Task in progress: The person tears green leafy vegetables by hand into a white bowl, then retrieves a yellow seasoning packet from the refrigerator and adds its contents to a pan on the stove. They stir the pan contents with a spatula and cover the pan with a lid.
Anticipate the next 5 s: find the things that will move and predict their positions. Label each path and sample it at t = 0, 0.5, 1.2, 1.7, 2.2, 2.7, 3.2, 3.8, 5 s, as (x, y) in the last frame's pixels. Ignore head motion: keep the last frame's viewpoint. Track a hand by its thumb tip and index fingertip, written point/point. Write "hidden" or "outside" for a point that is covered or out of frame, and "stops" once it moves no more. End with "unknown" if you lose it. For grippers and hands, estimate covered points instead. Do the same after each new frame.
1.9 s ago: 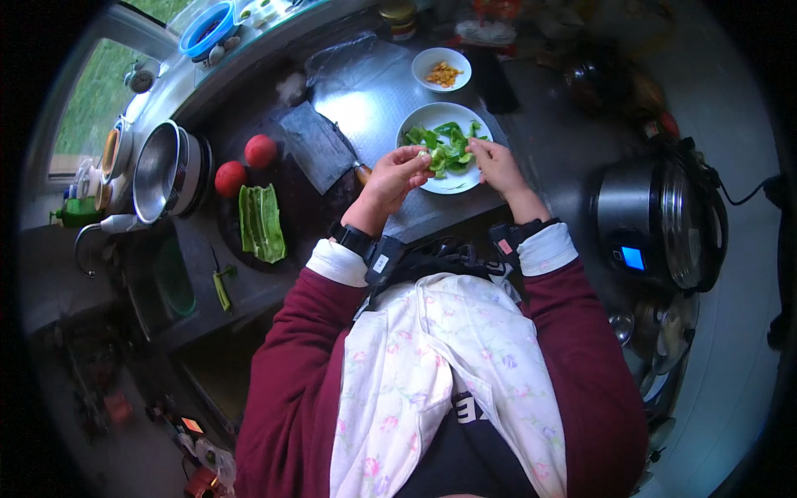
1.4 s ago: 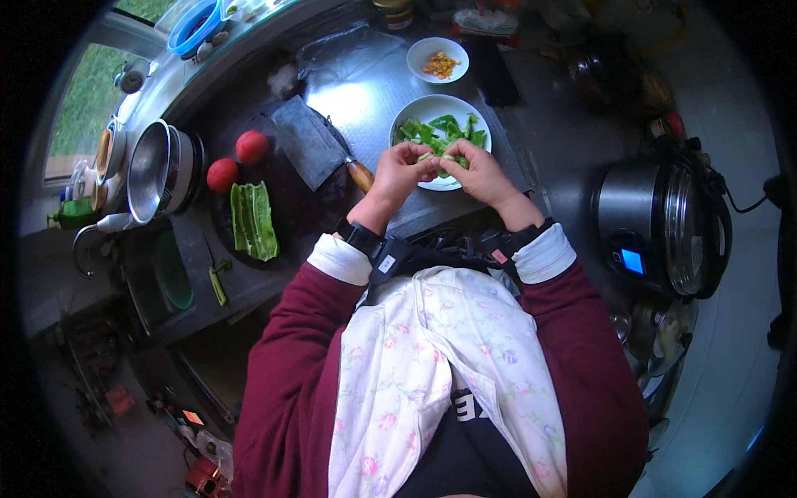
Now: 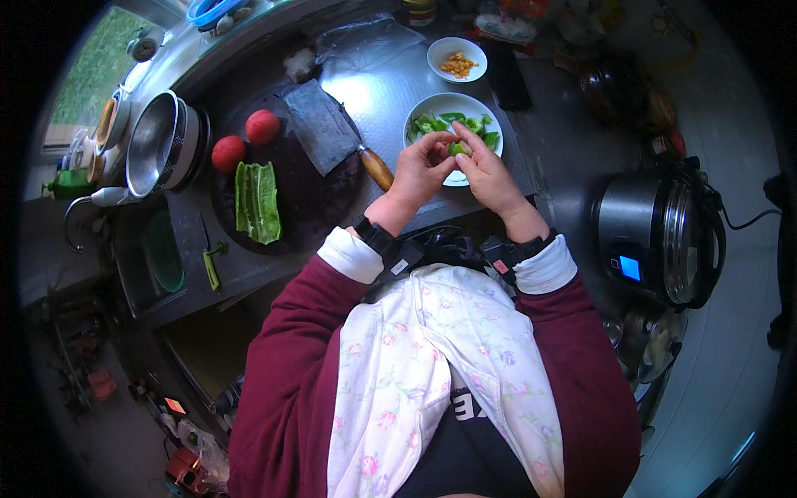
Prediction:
large split green pepper: (257, 202) (257, 202) (257, 202) (269, 193) (233, 211) (208, 251) (177, 279) (119, 290) (145, 266)
left hand: (456, 158)/(456, 141) (438, 150)/(432, 146) (133, 263)/(149, 256) (262, 196)/(264, 178) (242, 219)/(237, 189) (214, 253)/(199, 225) (192, 290)/(177, 263) (129, 295)/(119, 291) (153, 264)/(149, 254)
right hand: (457, 156)/(453, 126) (456, 154)/(461, 160) (431, 154)/(433, 150) (277, 192)/(285, 185) (235, 180)/(229, 163) (200, 233)/(199, 227) (194, 285)/(193, 279) (144, 243)/(142, 237) (153, 254)/(156, 242)

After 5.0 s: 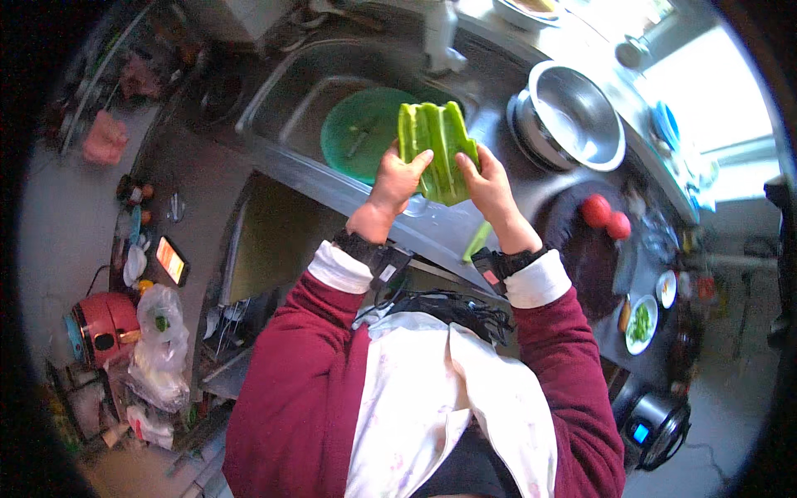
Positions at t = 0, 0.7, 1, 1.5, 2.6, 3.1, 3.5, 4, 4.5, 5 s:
large split green pepper: (437, 149) (579, 265) (591, 284) (581, 275) (612, 338) (616, 325) (625, 311) (626, 316) (635, 319) (625, 321)
long green pepper section: hidden hidden hidden (571, 225) (595, 273) stops
left hand: (428, 152)/(427, 135) (588, 266)/(590, 268) (606, 270)/(607, 265) (588, 212)/(582, 206) (631, 346)/(628, 341) (637, 332)/(637, 327) (645, 316)/(645, 313) (647, 320)/(646, 316) (653, 325)/(650, 320) (641, 329)/(643, 324)
right hand: (456, 153)/(457, 144) (603, 283)/(594, 273) (624, 296)/(608, 285) (597, 275)/(592, 268) (642, 343)/(641, 337) (645, 313)/(644, 305) (686, 405)/(689, 399) (685, 431)/(687, 422) (675, 374)/(677, 367) (650, 326)/(645, 323)

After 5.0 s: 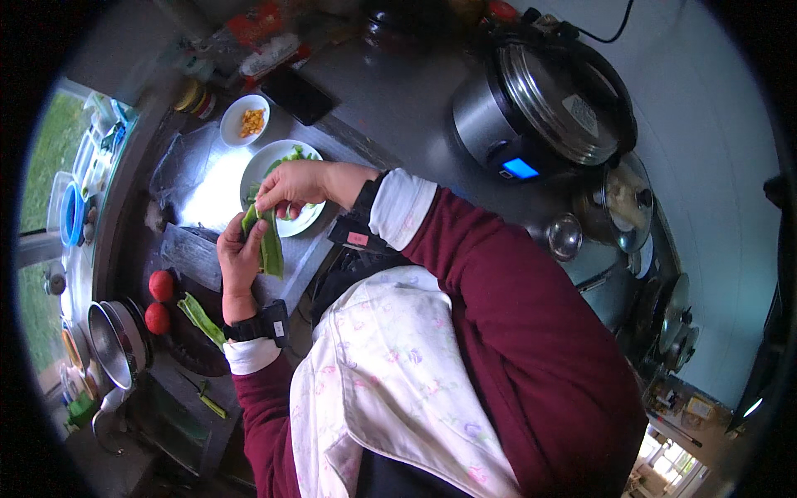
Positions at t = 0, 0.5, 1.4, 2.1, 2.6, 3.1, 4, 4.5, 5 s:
large split green pepper: (265, 240) (271, 248) (284, 216) (284, 194) (277, 195) (275, 211) (268, 210) (263, 209) (270, 209)
left hand: (263, 224)/(260, 214) (273, 225)/(269, 219) (266, 207)/(275, 199) (265, 190)/(276, 187) (260, 196)/(264, 186) (285, 208)/(283, 197) (284, 214)/(282, 204) (273, 205)/(272, 198) (286, 211)/(287, 209)
right hand: (258, 207)/(258, 211) (289, 177)/(295, 180) (281, 202)/(272, 206) (279, 171)/(274, 192) (285, 177)/(277, 176) (278, 185)/(274, 185) (271, 195)/(270, 191) (285, 164)/(282, 156) (284, 193)/(283, 193)

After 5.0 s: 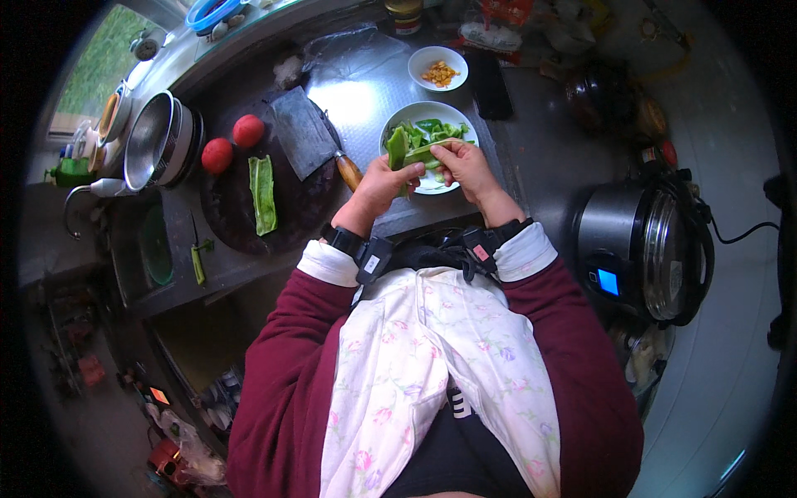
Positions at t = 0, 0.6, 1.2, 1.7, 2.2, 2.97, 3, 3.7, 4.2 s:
large split green pepper: (408, 153) (398, 160) (408, 168) (415, 161) (422, 155) (419, 171) (423, 170) hidden hidden
left hand: (422, 167)/(422, 165) (410, 149)/(418, 148) (417, 155)/(423, 162) (398, 165)/(402, 157) (429, 156)/(427, 157) (419, 181)/(420, 179) (421, 183)/(420, 181) (396, 147)/(394, 133) (281, 190)/(257, 177)
right hand: (432, 151)/(429, 151) (445, 154)/(436, 160) (414, 139)/(409, 138) (426, 145)/(424, 136) (424, 141)/(421, 148) (425, 163)/(426, 161) (426, 169)/(429, 163) (463, 133)/(459, 123) (468, 131)/(466, 126)

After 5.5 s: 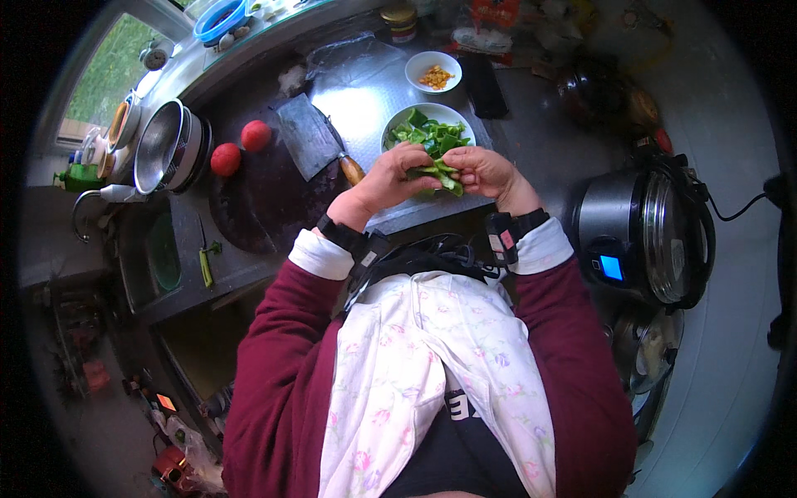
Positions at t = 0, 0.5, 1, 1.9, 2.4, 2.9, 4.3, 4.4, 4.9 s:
long green pepper section: (436, 174) (413, 185) (423, 186) (419, 169) (417, 162) (420, 166) (410, 184) stops
left hand: (433, 185)/(433, 168) (420, 164)/(417, 164) (433, 176)/(431, 166) (393, 149)/(407, 145) (395, 134)/(413, 130) (425, 158)/(423, 148) (418, 170)/(419, 165) (418, 169)/(418, 165) (425, 181)/(423, 172)
right hand: (444, 153)/(440, 162) (431, 146)/(426, 146) (442, 145)/(432, 159) (419, 162)/(421, 154) (414, 147)/(411, 142) (436, 137)/(433, 131) (426, 157)/(426, 155) (424, 161)/(423, 156) (424, 169)/(424, 166)

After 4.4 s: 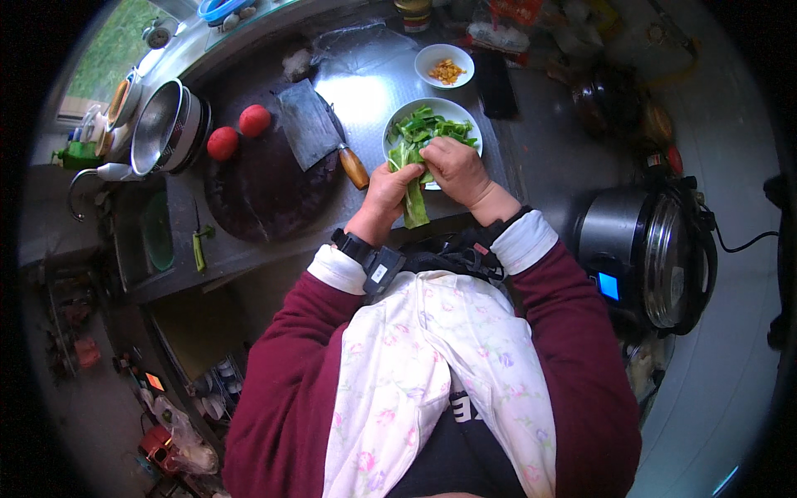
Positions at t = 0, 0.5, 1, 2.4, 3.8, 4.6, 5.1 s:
long green pepper section: (411, 182) (408, 180) (414, 163) (400, 173) (398, 164) (429, 161) (418, 160)
left hand: (419, 166)/(420, 162) (426, 180)/(425, 170) (424, 173)/(424, 157) (419, 156)/(420, 159) (404, 147)/(407, 141) (423, 155)/(431, 150) (413, 158)/(416, 145)
right hand: (426, 159)/(426, 154) (426, 167)/(427, 164) (447, 155)/(438, 156) (454, 141)/(450, 139) (440, 153)/(435, 154) (442, 157)/(444, 145) (445, 135)/(451, 121)

